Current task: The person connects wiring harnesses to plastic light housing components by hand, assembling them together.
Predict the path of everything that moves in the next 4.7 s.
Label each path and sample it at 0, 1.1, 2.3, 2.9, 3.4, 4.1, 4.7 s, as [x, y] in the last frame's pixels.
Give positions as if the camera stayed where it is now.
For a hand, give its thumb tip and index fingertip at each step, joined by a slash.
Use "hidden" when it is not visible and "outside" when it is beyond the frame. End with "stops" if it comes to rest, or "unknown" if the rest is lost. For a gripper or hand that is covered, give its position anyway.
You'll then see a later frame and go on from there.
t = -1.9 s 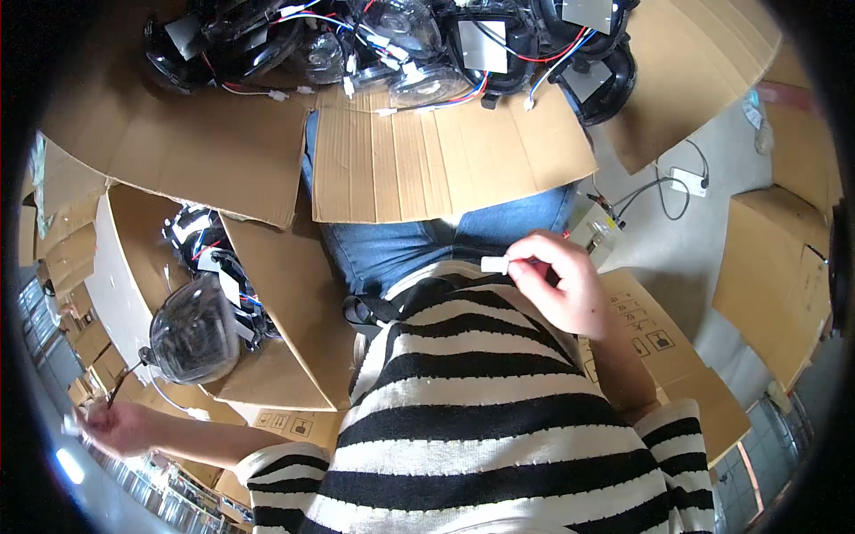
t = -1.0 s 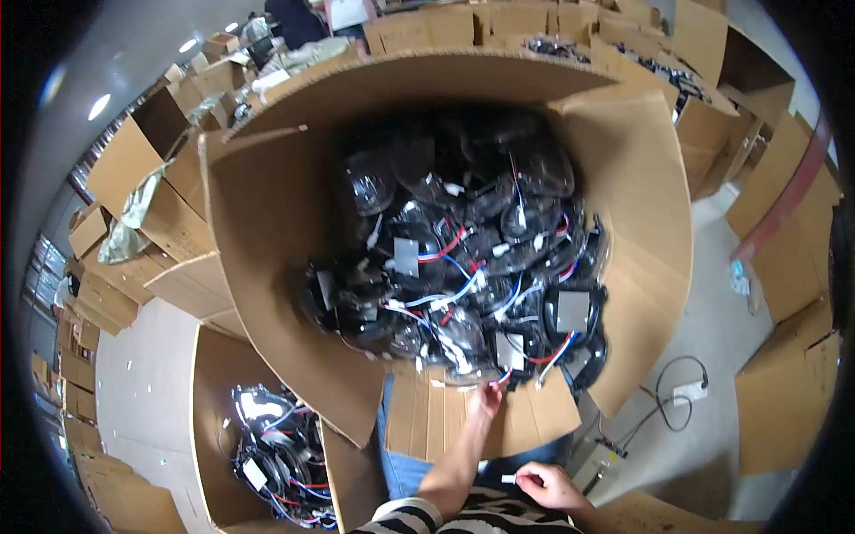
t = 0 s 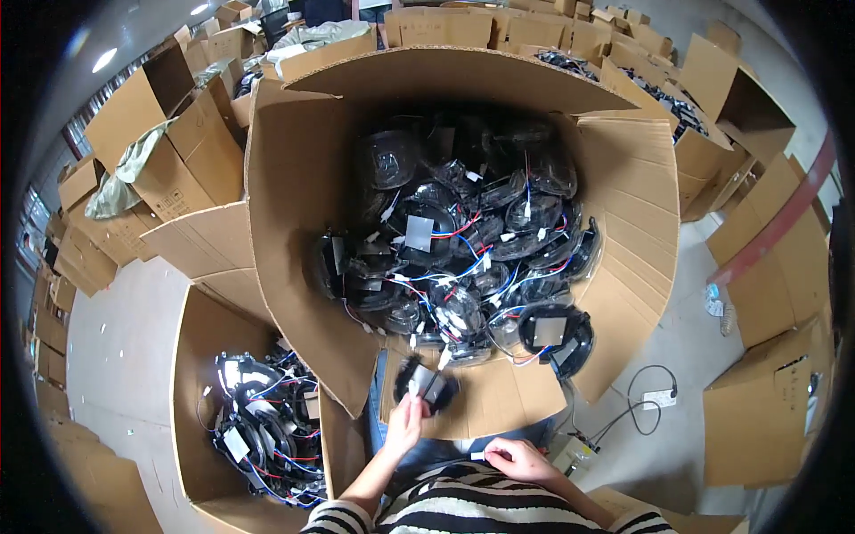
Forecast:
black headlight with clear lens and wires: [425, 384] [454, 375] [424, 408] [460, 361] [461, 394] [440, 400] [451, 401]
white test connector with power lead: [478, 455] [470, 446] [464, 468] [493, 456] [493, 453] [464, 459] [503, 463]
left hand: [418, 399]/[426, 394] [464, 367]/[477, 359] [398, 371]/[417, 369] [436, 297]/[461, 303] [384, 392]/[402, 390] [439, 460]/[451, 437] [448, 463]/[455, 455]
right hand: [488, 458]/[487, 454] [479, 446]/[477, 445] [476, 468]/[477, 467] [505, 456]/[506, 455] [505, 454]/[506, 453] [475, 460]/[476, 460] [513, 462]/[513, 463]

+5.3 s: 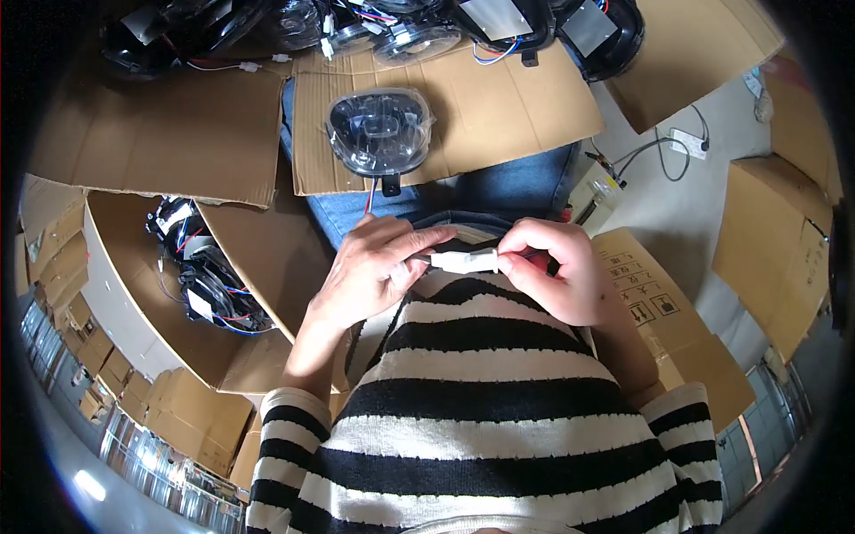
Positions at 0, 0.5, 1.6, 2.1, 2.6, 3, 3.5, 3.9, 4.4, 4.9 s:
black headlight with clear lens and wires: [501, 20] [501, 20] [501, 20] [500, 13] [466, 52] [382, 93] [364, 121] [374, 130] [388, 125] [403, 112]
white test connector with power lead: [484, 260] [501, 237] [523, 243] [512, 241] [493, 244] [489, 249] [458, 266] [463, 243] [463, 235] [566, 240]
left hand: [428, 260]/[448, 232] [406, 253]/[421, 221] [485, 45]/[500, 66] [494, 43]/[502, 52] [386, 65]/[393, 60] [377, 175]/[375, 159] [411, 212]/[414, 198] [436, 246]/[449, 216] [441, 253]/[464, 235] [443, 256]/[458, 239]
right hand: [501, 268]/[504, 261] [522, 240]/[524, 240] [541, 249]/[543, 244] [531, 248]/[536, 243] [513, 248]/[517, 244] [508, 252]/[514, 246] [481, 267]/[487, 258] [491, 234]/[491, 226] [487, 229]/[491, 225] [586, 236]/[589, 236]

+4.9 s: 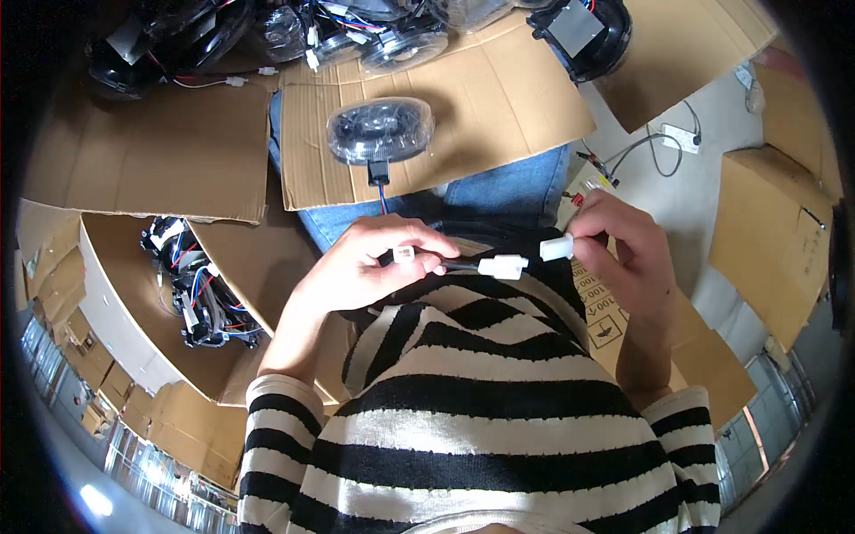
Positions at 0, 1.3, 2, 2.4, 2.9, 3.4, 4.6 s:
black headlight with clear lens and wires: [381, 131] [391, 116] [287, 253] [193, 327] hidden hidden hidden
black headlight with clear lens and wires: [584, 32] [584, 32] [584, 32] [584, 32] [584, 32] [570, 40] [410, 108]
white test connector with power lead: [556, 248] [515, 250] [533, 229] [512, 227] [545, 214] [558, 211] [495, 231]
left hand: [433, 267]/[447, 250] [438, 262]/[452, 241] [116, 411]/[97, 373] [163, 294]/[133, 288] [574, 5]/[557, 10] [550, 6]/[544, 15] [421, 147]/[437, 156]
right hand: [576, 243]/[580, 243] [535, 253]/[535, 254] [552, 230]/[550, 231] [532, 231]/[531, 227] [560, 224]/[560, 222] [574, 211]/[565, 209] [516, 232]/[514, 232]

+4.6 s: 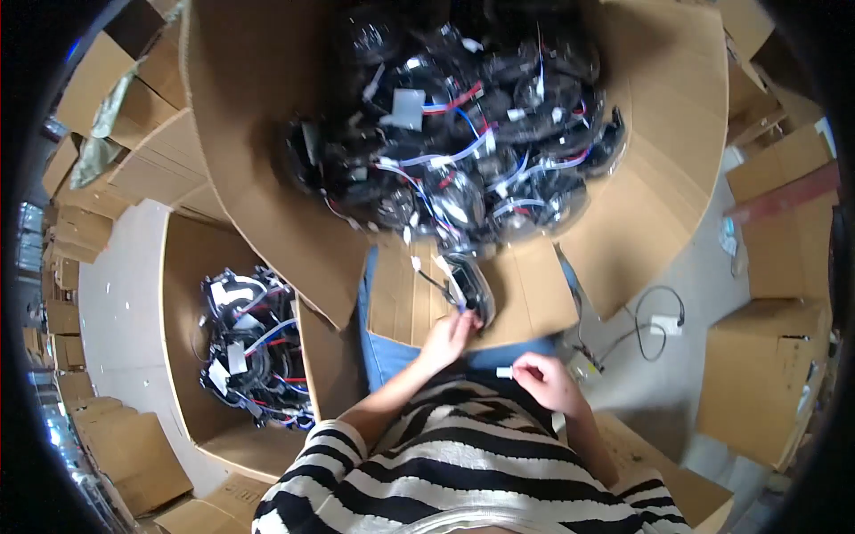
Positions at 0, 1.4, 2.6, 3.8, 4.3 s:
black headlight with clear lens and wires: [466, 290] [454, 307] [456, 299] [318, 324] [218, 306]
white test connector with power lead: [504, 372] [469, 356] [503, 357] [537, 335] [624, 280]
left hand: [468, 315]/[474, 325] [431, 360]/[443, 335] [444, 354]/[453, 350] [174, 334]/[175, 315] [225, 304]/[217, 302]
right hand: [517, 373]/[516, 375] [478, 357]/[480, 360] [515, 356]/[513, 358] [548, 342]/[546, 343] [631, 297]/[623, 293]

